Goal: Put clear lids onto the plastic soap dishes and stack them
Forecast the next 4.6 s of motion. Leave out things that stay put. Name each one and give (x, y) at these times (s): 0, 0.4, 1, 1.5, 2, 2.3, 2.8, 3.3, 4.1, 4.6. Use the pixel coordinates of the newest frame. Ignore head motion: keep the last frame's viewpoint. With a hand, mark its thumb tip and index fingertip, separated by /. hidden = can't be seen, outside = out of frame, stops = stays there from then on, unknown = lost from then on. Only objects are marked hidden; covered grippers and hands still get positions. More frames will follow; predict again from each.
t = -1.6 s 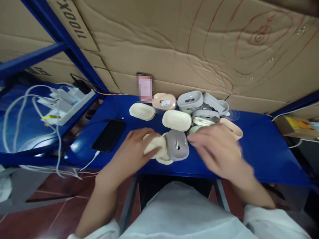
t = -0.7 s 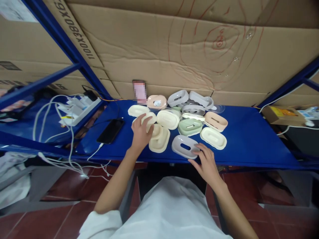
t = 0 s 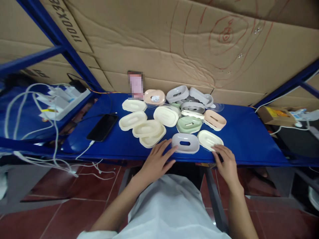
grey slotted soap dish insert: (185, 143) (172, 145) (187, 142) (178, 142) (178, 142) (178, 142) (178, 144) (178, 144) (184, 146) (153, 141)
cream soap dish base: (210, 140) (199, 144) (187, 151) (179, 151) (179, 152) (180, 152) hidden hidden hidden hidden
clear lid with sticker: hidden hidden hidden hidden (190, 122) (190, 125) (180, 137) (178, 142) (184, 144) (152, 140)
left hand: (172, 159)/(177, 148) (164, 154)/(165, 152) (182, 153)/(185, 148) (171, 152)/(176, 149) (172, 153)/(176, 149) (171, 152)/(175, 149) (171, 152)/(172, 139) (174, 154)/(175, 139) (179, 158)/(182, 142) (151, 153)/(144, 140)
right hand: (214, 153)/(212, 149) (205, 156)/(201, 150) (195, 154)/(193, 144) (188, 151)/(184, 142) (197, 129)/(196, 122) (196, 134)/(196, 124) (192, 148)/(190, 138) (186, 154)/(182, 143) (193, 156)/(191, 146) (185, 135)/(180, 123)

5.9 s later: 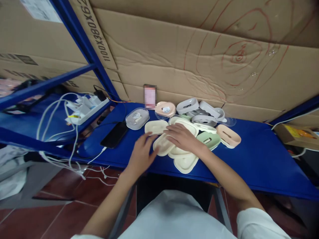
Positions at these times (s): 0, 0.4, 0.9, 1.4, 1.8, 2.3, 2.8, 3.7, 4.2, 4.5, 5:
cream soap dish base: (162, 144) (150, 146) (177, 174) (192, 170) hidden hidden hidden hidden hidden hidden hidden
cream soap dish base: (178, 144) (175, 146) (154, 139) stops
green slotted soap dish insert: (208, 140) (208, 140) (207, 142) (204, 150) (192, 164) (197, 164) (189, 159) (188, 154) (190, 154) (191, 154) (192, 154)
clear lid with sticker: hidden hidden hidden hidden hidden hidden hidden (188, 120) (197, 144) (197, 150) (198, 161)
left hand: (159, 145)/(158, 134) (143, 160)/(144, 153) (161, 189)/(166, 183) (184, 182)/(184, 176) (180, 177)/(184, 168) (187, 177)/(190, 169) (180, 171)/(183, 164) (180, 167)/(183, 160) unknown
right hand: (167, 139)/(163, 134) (177, 171)/(173, 156) (210, 151)/(205, 140) (206, 164)/(202, 156) (190, 179)/(184, 173) (207, 172)/(203, 162) (179, 120)/(181, 115) (185, 119)/(185, 119) (210, 139)/(202, 138) unknown

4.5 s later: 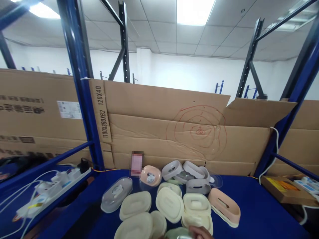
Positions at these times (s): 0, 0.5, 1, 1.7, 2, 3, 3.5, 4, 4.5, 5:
green slotted soap dish insert: outside outside outside outside outside outside outside outside outside (99, 235)
clear lid with sticker: outside outside outside outside outside outside outside outside (98, 236) (98, 232)

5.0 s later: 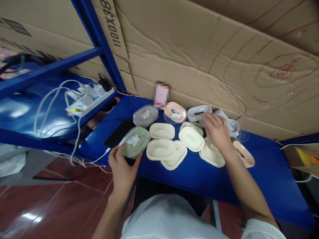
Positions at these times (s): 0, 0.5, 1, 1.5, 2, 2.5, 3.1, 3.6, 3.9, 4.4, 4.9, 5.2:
cream soap dish base: (160, 149) (161, 149) (191, 173) hidden hidden hidden hidden hidden hidden hidden hidden hidden
green slotted soap dish insert: (135, 142) (135, 142) (135, 142) (135, 142) (135, 142) (135, 142) (135, 142) (135, 142) (137, 140) (136, 151) (141, 149) (141, 149)
grey slotted soap dish insert: (199, 113) (201, 134) (212, 165) (193, 173) (194, 174) (193, 172) (193, 173) (204, 168) (183, 138) (134, 139) (131, 140) (131, 140)
clear lid with sticker: (175, 115) (175, 115) (175, 115) (175, 115) (175, 115) (194, 169) (195, 172) (206, 166) (184, 136) (134, 136) (131, 136) (131, 136)
left hand: (141, 153)/(125, 142) (154, 162)/(156, 154) (184, 185)/(192, 182) (185, 184)/(189, 179) (185, 184)/(189, 178) (183, 182)/(185, 166) (185, 185)/(187, 163) (180, 149)/(177, 140) (156, 148)/(150, 138) (140, 154)/(119, 142) (138, 156)/(113, 156) (176, 176)/(177, 165)
right hand: (204, 124)/(198, 116) (209, 149)/(207, 142) (217, 184)/(218, 176) (201, 190)/(195, 182) (177, 122)/(172, 107) (204, 183)/(202, 167) (197, 186)/(193, 173) (205, 179)/(211, 165) (186, 150)/(186, 133) (146, 143)/(131, 135) (165, 139)/(151, 131) (194, 158)/(192, 149)

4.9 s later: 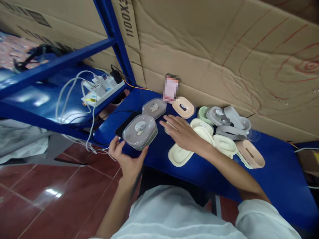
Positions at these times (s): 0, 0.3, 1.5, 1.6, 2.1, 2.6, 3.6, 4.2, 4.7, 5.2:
cream soap dish base: (180, 154) (182, 151) (182, 162) (182, 162) hidden hidden hidden hidden hidden hidden
cream soap dish base: (203, 136) (203, 138) (205, 148) (205, 148) (205, 148) (205, 148) (205, 148) (205, 148) (213, 166) (209, 163)
pink slotted soap dish insert: (183, 107) (183, 107) (188, 117) (190, 132) (185, 160) (177, 159) (176, 150) (177, 148) (164, 124) (152, 103)
clear lid with sticker: hidden hidden hidden (203, 127) (203, 127) (202, 127) (178, 148) (179, 146) (165, 120) (153, 98)
left hand: (146, 147)/(124, 144) (181, 169)/(183, 159) (172, 173)/(177, 167) (172, 170)/(177, 160) (176, 167)/(182, 161) (171, 167)/(173, 161) (175, 162)/(175, 143) (177, 159)/(176, 141) unknown
right hand: (172, 132)/(159, 124) (200, 153)/(199, 145) (195, 126)/(190, 122) (200, 144)/(194, 140) (191, 176)/(184, 168) (206, 136)/(203, 126) (189, 159)/(181, 153) (199, 158)/(197, 146) (199, 152)/(195, 146) (194, 154)/(190, 149)

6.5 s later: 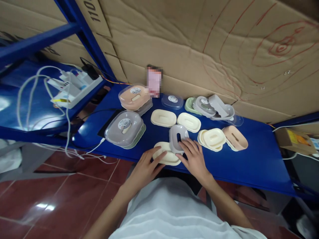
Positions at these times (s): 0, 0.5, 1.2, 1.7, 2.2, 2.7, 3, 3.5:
cream soap dish base: (163, 118) (163, 118) (163, 118) (163, 118) (164, 119) (189, 142) (183, 147) (171, 147)
grey slotted soap dish insert: (179, 138) (167, 149) (166, 145) (167, 144) (164, 153) (164, 126) (161, 119) (161, 119)
clear lid with sticker: (172, 100) (172, 100) (173, 103) (167, 142) (165, 150) (164, 124) (162, 117) (162, 117)
left hand: (162, 163)/(166, 152) (162, 160)/(166, 153) (161, 156)/(164, 145) (162, 155)/(162, 140) (159, 163)/(159, 150) (166, 138)/(161, 124) (171, 145)/(175, 132) (162, 157)/(164, 154)
right hand: (179, 154)/(178, 143) (176, 166)/(170, 156) (176, 115)/(177, 102) (173, 155)/(167, 144) (171, 129)/(167, 121) (196, 157)/(192, 148) (192, 153)/(185, 146) (187, 131)/(187, 129)

